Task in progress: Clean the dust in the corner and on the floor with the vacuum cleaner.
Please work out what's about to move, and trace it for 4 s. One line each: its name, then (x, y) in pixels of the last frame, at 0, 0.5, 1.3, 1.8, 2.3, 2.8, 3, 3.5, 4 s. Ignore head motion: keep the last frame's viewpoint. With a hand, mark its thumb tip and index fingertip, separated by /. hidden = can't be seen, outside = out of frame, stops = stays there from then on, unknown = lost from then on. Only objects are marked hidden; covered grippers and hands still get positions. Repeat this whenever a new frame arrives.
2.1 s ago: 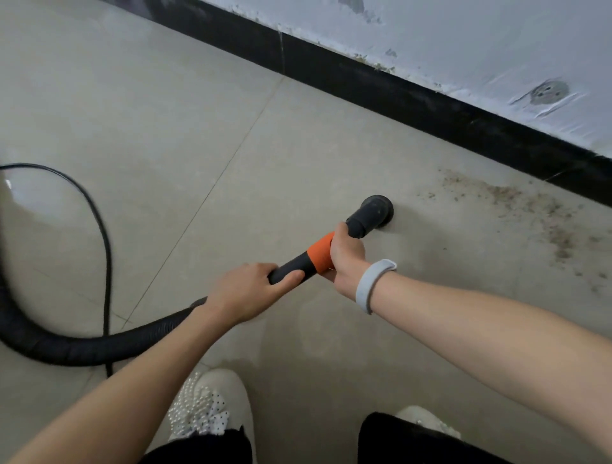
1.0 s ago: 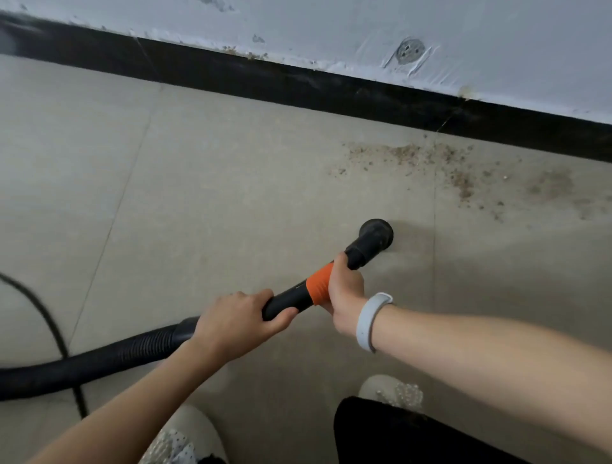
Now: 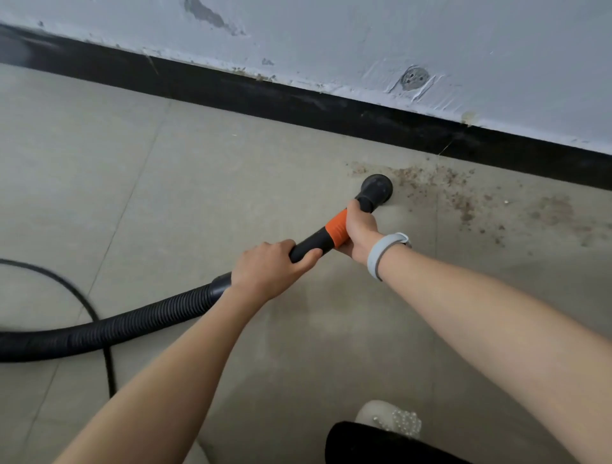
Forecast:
black vacuum hose with orange collar and round nozzle: (337, 230) (319, 217) (374, 208) (294, 220) (306, 187) (363, 188) (329, 183) (357, 199) (424, 201)
left hand: (316, 250)/(287, 265) (298, 238)/(272, 256) (355, 223)/(325, 237) (275, 245)/(249, 267) (293, 205)/(266, 227) (351, 208)/(323, 216) (319, 206)/(291, 220) (347, 220)/(318, 229) (415, 217)/(384, 226)
right hand: (349, 204)/(341, 216) (333, 189)/(324, 204) (386, 185)/(378, 201) (300, 190)/(298, 207) (302, 170)/(304, 180) (358, 172)/(358, 181) (321, 165)/(319, 175) (350, 179)/(347, 190) (416, 182)/(416, 193)

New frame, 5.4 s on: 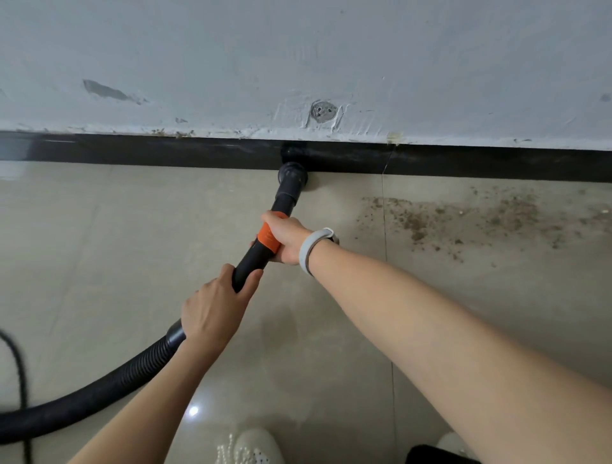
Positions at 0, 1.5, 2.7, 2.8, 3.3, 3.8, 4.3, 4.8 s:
black vacuum hose with orange collar and round nozzle: (269, 237) (312, 326) (293, 341) (299, 353) (406, 342) (350, 267) (326, 240) (353, 249)
left hand: (256, 272)/(231, 287) (285, 346)/(261, 347) (272, 357)/(243, 370) (273, 366)/(240, 374) (381, 356)/(344, 352) (322, 293)/(295, 301) (304, 259)/(287, 281) (332, 268)/(313, 291)
right hand: (259, 219)/(263, 226) (315, 302)/(312, 312) (321, 300)/(313, 317) (330, 315)/(319, 331) (433, 312)/(419, 324) (367, 230)/(358, 246) (332, 213)/(334, 224) (358, 226)/(354, 238)

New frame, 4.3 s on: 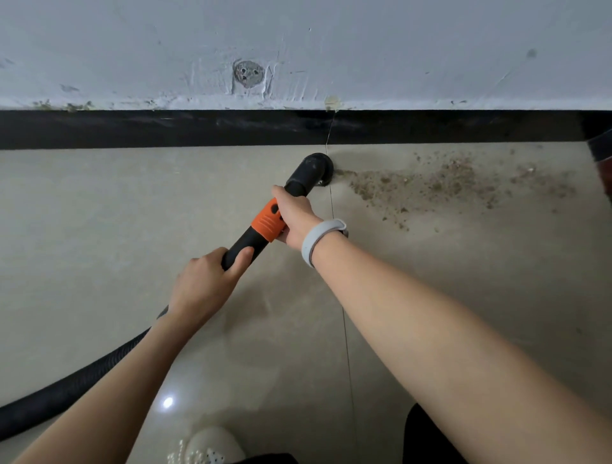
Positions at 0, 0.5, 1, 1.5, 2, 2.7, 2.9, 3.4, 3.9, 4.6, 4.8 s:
black vacuum hose with orange collar and round nozzle: (269, 221) (298, 229) (308, 232) (351, 250) (333, 205) (378, 247) (356, 206) (384, 259) (446, 262) (387, 197) (403, 196)
left hand: (244, 246)/(229, 271) (276, 252)/(259, 277) (278, 269)/(252, 285) (314, 282)/(283, 276) (307, 240)/(277, 248) (345, 283)/(316, 276) (334, 243)/(302, 244) (354, 292)/(329, 287) (418, 291)/(387, 279) (371, 231)/(338, 237) (385, 231)/(353, 232)
right hand: (273, 191)/(278, 203) (302, 203)/(299, 216) (317, 204)/(312, 219) (364, 230)/(358, 240) (345, 183)/(339, 194) (386, 228)/(382, 236) (365, 185)/(357, 194) (402, 236)/(392, 245) (459, 239)/(446, 248) (392, 168)/(382, 187) (403, 170)/(395, 184)

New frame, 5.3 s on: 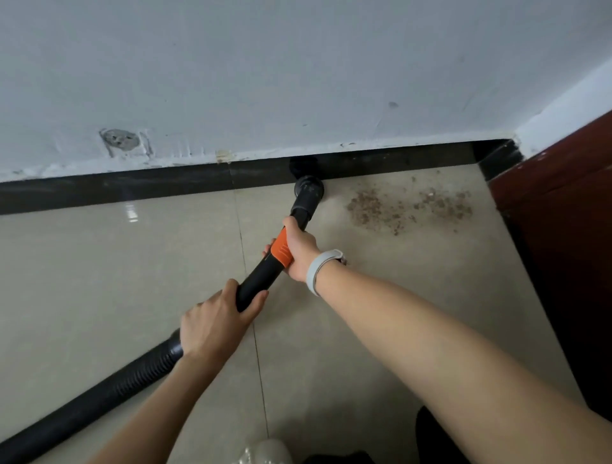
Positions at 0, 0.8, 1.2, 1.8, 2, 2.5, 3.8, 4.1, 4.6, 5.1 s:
black vacuum hose with orange collar and round nozzle: (281, 250) (349, 233) (352, 229) (303, 287) (332, 297) (352, 277) (373, 266) (367, 248) (293, 274) (316, 270)
left hand: (263, 292)/(233, 301) (332, 266)/(306, 269) (336, 263)/(308, 267) (286, 330)/(265, 348) (307, 333)/(283, 335) (329, 314)/(299, 311) (351, 298)/(321, 296) (349, 279)/(319, 278) (276, 316)/(247, 328) (295, 306)/(267, 315)
right hand: (279, 224)/(278, 237) (347, 209)/(346, 222) (349, 204)/(344, 217) (305, 257)/(302, 271) (337, 266)/(332, 280) (353, 249)/(349, 263) (377, 239)/(369, 250) (371, 221)/(365, 235) (292, 244)/(287, 257) (319, 239)/(316, 254)

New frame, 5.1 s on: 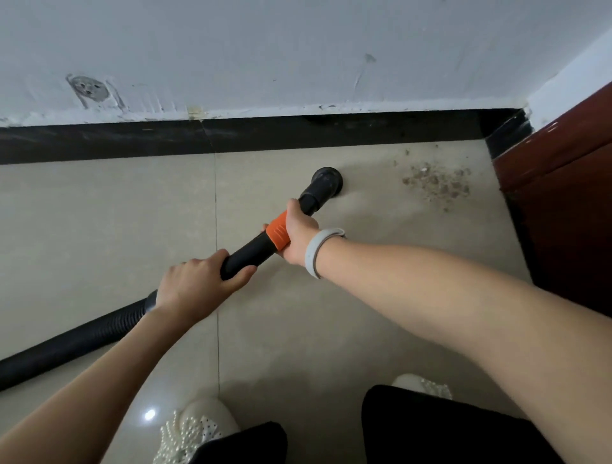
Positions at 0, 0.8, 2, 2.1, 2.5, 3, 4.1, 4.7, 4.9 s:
black vacuum hose with orange collar and round nozzle: (278, 232) (367, 286) (447, 253) (430, 253) (352, 253) (308, 235) (388, 242) (456, 235) (418, 238)
left hand: (250, 265)/(223, 272) (335, 314)/(309, 304) (419, 279)/(389, 270) (403, 279)/(373, 271) (329, 282)/(298, 281) (286, 269)/(259, 278) (366, 271)/(334, 268) (424, 265)/(394, 253) (390, 269)/(363, 262)
right hand: (286, 203)/(281, 217) (379, 256)/(367, 269) (449, 227)/(445, 239) (434, 225)/(430, 240) (360, 224)/(353, 237) (309, 205)/(307, 220) (392, 215)/(385, 229) (457, 208)/(449, 221) (420, 209)/(415, 224)

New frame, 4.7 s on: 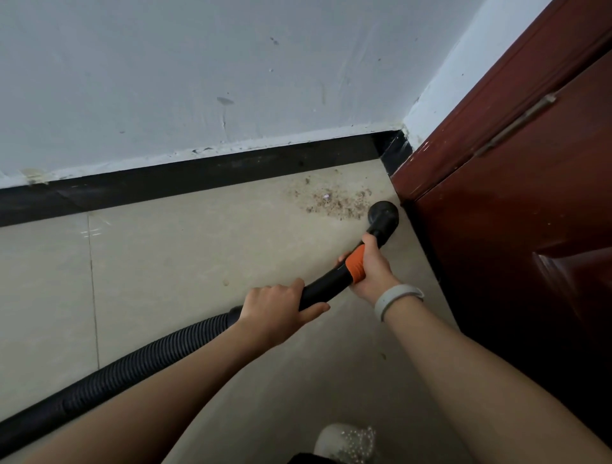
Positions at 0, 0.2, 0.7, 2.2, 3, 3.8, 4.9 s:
black vacuum hose with orange collar and round nozzle: (355, 265) (318, 274) (262, 279) (330, 259) (251, 266) (346, 228) (292, 233)
left hand: (325, 304)/(296, 295) (290, 316)/(263, 312) (237, 328)/(207, 329) (305, 298)/(277, 295) (231, 311)/(199, 319) (324, 260)/(294, 261) (269, 270)/(241, 270)
right hand: (354, 235)/(349, 249) (319, 242)/(316, 258) (261, 244)/(261, 261) (329, 228)/(324, 242) (250, 233)/(251, 250) (343, 200)/(341, 215) (292, 202)/(288, 218)

